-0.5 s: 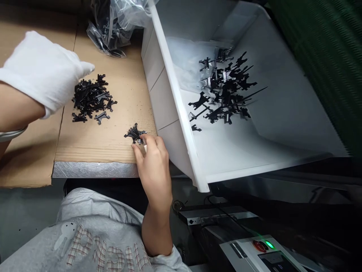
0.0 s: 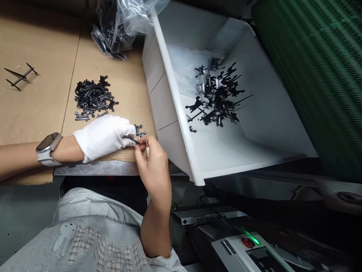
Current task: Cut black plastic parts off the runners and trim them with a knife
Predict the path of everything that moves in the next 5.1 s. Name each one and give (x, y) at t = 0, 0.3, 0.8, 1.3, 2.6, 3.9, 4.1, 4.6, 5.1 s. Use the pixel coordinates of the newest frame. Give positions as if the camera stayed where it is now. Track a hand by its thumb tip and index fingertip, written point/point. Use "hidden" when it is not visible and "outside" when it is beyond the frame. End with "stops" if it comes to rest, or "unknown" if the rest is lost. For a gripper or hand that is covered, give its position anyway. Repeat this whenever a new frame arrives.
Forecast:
metal utility knife: (147, 150) (160, 170) (158, 171) (150, 177) (148, 177) (152, 177) (158, 176) (163, 180) (170, 180)
black plastic part: (135, 141) (149, 150) (144, 158) (138, 173) (136, 176) (138, 175) (144, 171) (147, 163) (151, 164)
left hand: (128, 137)/(128, 140) (141, 143)/(138, 145) (149, 142)/(138, 152) (153, 152)/(135, 169) (153, 155)/(134, 175) (154, 156)/(142, 173) (144, 149)/(129, 170) (138, 134)/(120, 165) (149, 142)/(126, 168)
right hand: (138, 146)/(135, 148) (138, 153)/(142, 160) (148, 173)/(156, 145) (139, 180)/(156, 158) (134, 181)/(154, 165) (141, 179)/(150, 163) (154, 177)/(157, 161) (146, 168)/(146, 160) (152, 162)/(151, 168)

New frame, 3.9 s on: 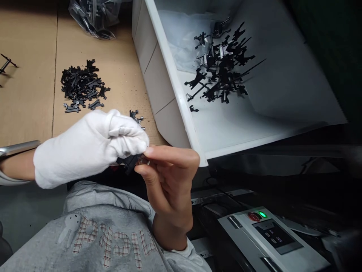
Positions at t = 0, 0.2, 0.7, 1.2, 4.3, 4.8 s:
metal utility knife: (146, 162) (151, 159) (158, 164) (166, 163) (161, 169) (162, 164)
black plastic part: (131, 162) (136, 156) (140, 148) (144, 148) hidden hidden
left hand: (147, 139)/(135, 159) (136, 133)/(121, 157) (126, 116)/(112, 154) (139, 124)/(119, 156) unknown
right hand: (136, 166)/(140, 146) (148, 162)/(148, 143) (138, 152)/(139, 145) (144, 145)/(146, 153) (134, 172)/(168, 141) (132, 168)/(167, 134)

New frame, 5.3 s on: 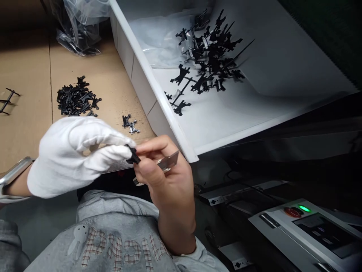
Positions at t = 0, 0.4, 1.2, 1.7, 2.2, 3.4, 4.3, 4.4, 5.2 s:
metal utility knife: (158, 167) (149, 168) hidden hidden hidden (134, 175) (133, 178) (134, 177) (162, 176)
black plastic part: (133, 156) (128, 169) (117, 183) (115, 184) (115, 183) (116, 180) (116, 180) (116, 180) (126, 163)
left hand: (126, 138)/(128, 156) (123, 145)/(125, 161) (128, 147)/(125, 178) (127, 149)/(126, 177) (134, 138)/(127, 144) (126, 152)/(127, 169) (124, 149)/(128, 167) (125, 150)/(128, 167) (123, 139)/(124, 152)
right hand: (128, 158)/(135, 152) (127, 159)/(138, 170) unknown

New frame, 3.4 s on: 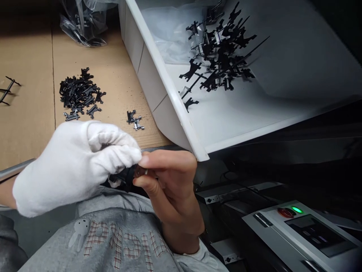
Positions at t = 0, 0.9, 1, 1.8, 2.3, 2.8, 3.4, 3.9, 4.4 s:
metal utility knife: (144, 172) (144, 175) (144, 175) (175, 174) (170, 172) (165, 161) (154, 151) (149, 146) (170, 169)
black plastic part: (124, 177) (125, 177) (125, 177) (135, 159) (136, 155) (137, 142) hidden hidden hidden
black plastic part: (138, 124) (138, 124) (138, 124) (138, 124) (138, 124) (138, 124) (137, 125) (134, 143) (136, 152)
left hand: (135, 148)/(135, 166) (132, 145)/(137, 164) (133, 146)/(136, 164) (132, 134)/(132, 148) (131, 136)/(128, 155) (124, 136)/(96, 150) (77, 44)/(69, 71) (134, 136)/(120, 145) (149, 164)/(126, 174)
right hand: (126, 178)/(133, 159) (126, 183)/(136, 156) (126, 179)/(136, 155) (120, 164)/(140, 154) (121, 162)/(139, 158) (122, 149)/(142, 155) (136, 130)/(134, 128) (133, 148)/(133, 146) (139, 156)/(136, 135)

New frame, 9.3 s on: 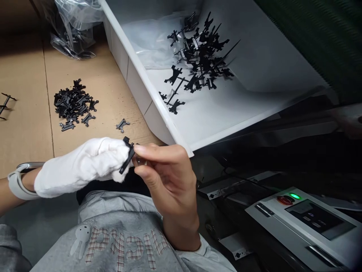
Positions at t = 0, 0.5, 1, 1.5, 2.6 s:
metal utility knife: (142, 162) (146, 162) (142, 166) (143, 169) (138, 133)
black plastic part: (123, 125) (123, 125) (123, 125) (123, 125) (121, 133)
left hand: (137, 152)/(116, 175) (129, 154)/(110, 171) (130, 153)/(108, 171) (132, 151)/(110, 172) (115, 130)/(110, 133)
right hand: (131, 169)/(133, 154) (112, 169)/(126, 140) (128, 158)/(129, 146) (128, 169)/(132, 148) (126, 135)/(127, 137)

